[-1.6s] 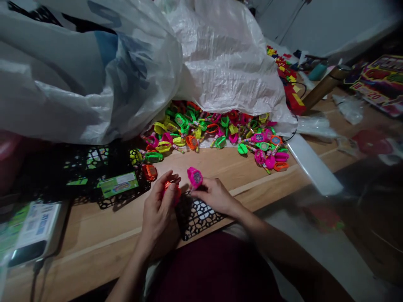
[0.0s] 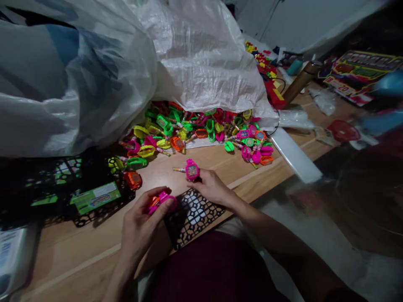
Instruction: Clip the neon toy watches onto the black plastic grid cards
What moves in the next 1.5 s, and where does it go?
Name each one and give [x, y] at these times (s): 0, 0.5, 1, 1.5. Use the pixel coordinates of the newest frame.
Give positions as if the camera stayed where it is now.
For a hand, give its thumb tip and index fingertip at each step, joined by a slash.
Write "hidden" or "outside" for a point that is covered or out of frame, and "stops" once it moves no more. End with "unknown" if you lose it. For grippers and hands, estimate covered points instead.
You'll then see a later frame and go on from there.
black plastic grid card: [192, 215] [195, 222] [188, 221] [181, 220]
pink toy watch: [164, 201] [166, 210] [163, 207] [157, 198]
orange toy watch: [154, 202] [157, 211] hidden hidden
pink toy watch: [192, 170] [183, 187] hidden hidden
green toy watch: hidden [191, 178] [195, 167] [199, 159]
left hand: [172, 200]/[167, 191] [173, 208]/[165, 190] [163, 219]/[165, 190] [160, 207]/[154, 186]
right hand: [189, 184]/[188, 182] [182, 201]/[174, 200] [179, 187]/[172, 182] [197, 172]/[196, 169]

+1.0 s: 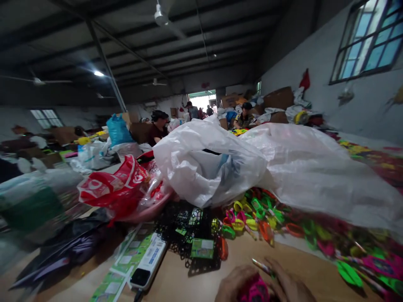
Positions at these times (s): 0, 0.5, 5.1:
pink toy watch: [257, 292] [252, 274] hidden
green toy watch: [295, 264] [297, 255] [250, 281]
left hand: outside/[258, 271] [255, 289]/[251, 258] [214, 260]/[223, 266]
right hand: [270, 279]/[259, 266] [294, 274]/[290, 267] unknown

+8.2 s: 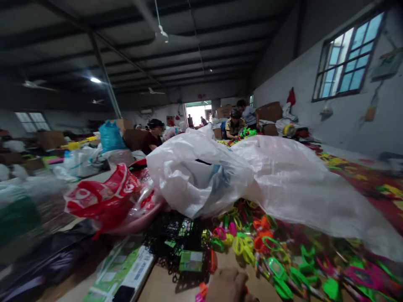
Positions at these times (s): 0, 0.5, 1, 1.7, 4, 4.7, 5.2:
pink toy watch: hidden hidden hidden [203, 300] hidden outside outside
orange toy watch: [203, 289] [201, 294] [199, 298] [207, 288] hidden [201, 294] [197, 287]
pink toy watch: hidden hidden hidden hidden hidden [208, 297] [207, 286]
yellow toy watch: hidden hidden hidden hidden [247, 290] [252, 299] [250, 290]
green toy watch: hidden hidden hidden hidden [287, 285] [261, 287] [254, 282]
green toy watch: hidden hidden hidden hidden hidden [296, 282] [283, 291]

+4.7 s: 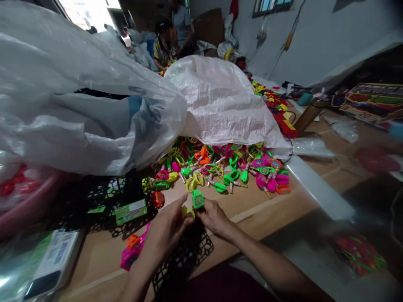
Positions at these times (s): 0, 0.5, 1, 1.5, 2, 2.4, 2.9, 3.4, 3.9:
black plastic grid card: [183, 256] [181, 255] [177, 243] [176, 246] [177, 236] [183, 236] [181, 237] [185, 234] [176, 243]
pink toy watch: [128, 258] [127, 251] [137, 241] [145, 234] [136, 234] [147, 225] hidden hidden hidden
orange toy watch: [133, 242] [130, 237] [133, 230] hidden hidden hidden [143, 223] stops
pink toy watch: [144, 237] [143, 230] [150, 231] [151, 227] [148, 227] [157, 220] [157, 223] [157, 222] [156, 217]
green toy watch: hidden hidden [162, 221] [163, 218] [161, 218] [169, 212] stops
orange toy watch: hidden hidden [174, 211] [175, 210] [172, 209] [180, 203] stops
yellow toy watch: [188, 214] [187, 208] [184, 201] [184, 203] [182, 201] [189, 195] stops
green toy watch: [198, 200] [191, 201] [187, 192] [186, 193] [185, 191] [191, 186] [189, 188] [191, 187] [192, 188]
green toy watch: [220, 187] [210, 198] [198, 212] [158, 245] [156, 249] [153, 253] [148, 257] [150, 256] hidden
green toy watch: hidden hidden hidden hidden hidden [233, 176] [214, 184] [170, 230] hidden
green toy watch: hidden hidden hidden hidden hidden hidden [209, 192] [205, 199] [205, 199]
left hand: [190, 216]/[188, 195] [187, 213]/[191, 191] [129, 233]/[132, 213] [134, 236]/[139, 217] [149, 232]/[142, 213] [156, 223]/[150, 207] [145, 231]/[142, 211] [148, 231]/[137, 212] [161, 229]/[161, 215]
right hand: [199, 211]/[196, 210] [206, 194]/[200, 195] [208, 210]/[204, 213] [163, 256]/[156, 262] unknown

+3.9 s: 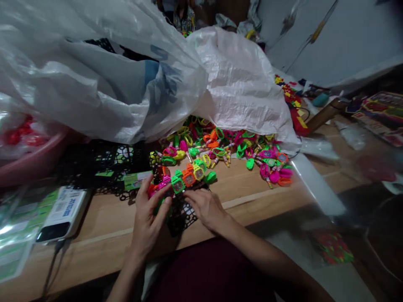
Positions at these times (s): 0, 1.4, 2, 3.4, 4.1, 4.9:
black plastic grid card: [183, 211] [191, 207] [193, 207] [195, 204] [195, 208] [188, 211]
green toy watch: hidden [169, 211] hidden [178, 208] [180, 211] hidden
green toy watch: [210, 177] [188, 207] [177, 207] [181, 202] [184, 202] hidden
yellow toy watch: hidden [220, 154] [220, 154] [220, 154] [222, 158] [198, 191]
left hand: [169, 198]/[170, 185] [164, 202]/[166, 182] [173, 202]/[176, 183] [171, 201]/[178, 180] [181, 194]/[183, 175] [178, 195]/[189, 174]
right hand: [186, 199]/[182, 197] [185, 213]/[184, 201] [185, 218]/[175, 209] [189, 209]/[179, 211] [220, 172]/[220, 166] [200, 205]/[194, 205]

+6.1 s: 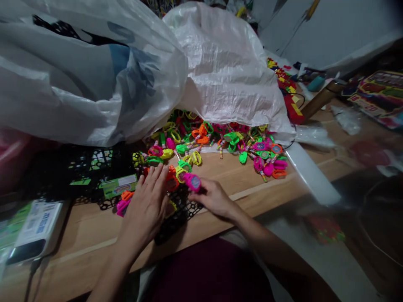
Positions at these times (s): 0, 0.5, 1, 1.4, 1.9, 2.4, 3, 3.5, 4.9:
black plastic grid card: [176, 215] [170, 221] [183, 211] [179, 212] [171, 221] [171, 221] [173, 215] [168, 222] [170, 224]
pink toy watch: [122, 207] [123, 207] [124, 206] [120, 209] [121, 211] [116, 213] stops
orange toy watch: [127, 196] [128, 196] [128, 194] [124, 198] [124, 197] [118, 200] stops
pink toy watch: [193, 182] [175, 194] hidden hidden hidden hidden hidden hidden hidden
yellow toy watch: [196, 158] [196, 158] [196, 158] [200, 168] [187, 190] [177, 199] [173, 200] [172, 202] hidden
yellow toy watch: hidden hidden hidden [188, 161] [188, 161] [188, 161] [199, 165] [181, 189] [180, 195]
green toy watch: hidden hidden hidden hidden [227, 156] [227, 156] [227, 156] [227, 156] [192, 181]
left hand: [167, 191]/[169, 167] [167, 194]/[170, 168] [177, 188]/[175, 166] [173, 189]/[170, 167] [170, 191]/[172, 169] [179, 188]/[174, 167] [170, 186]/[168, 166] [171, 188]/[169, 167] [179, 181]/[180, 160]
right hand: [191, 194]/[192, 190] [185, 205]/[175, 201] [200, 159]/[195, 160] [208, 170]/[205, 169] [186, 201]/[185, 200] [192, 195]/[185, 197] [203, 174]/[196, 174] [190, 198]/[179, 193] [190, 196]/[189, 196]

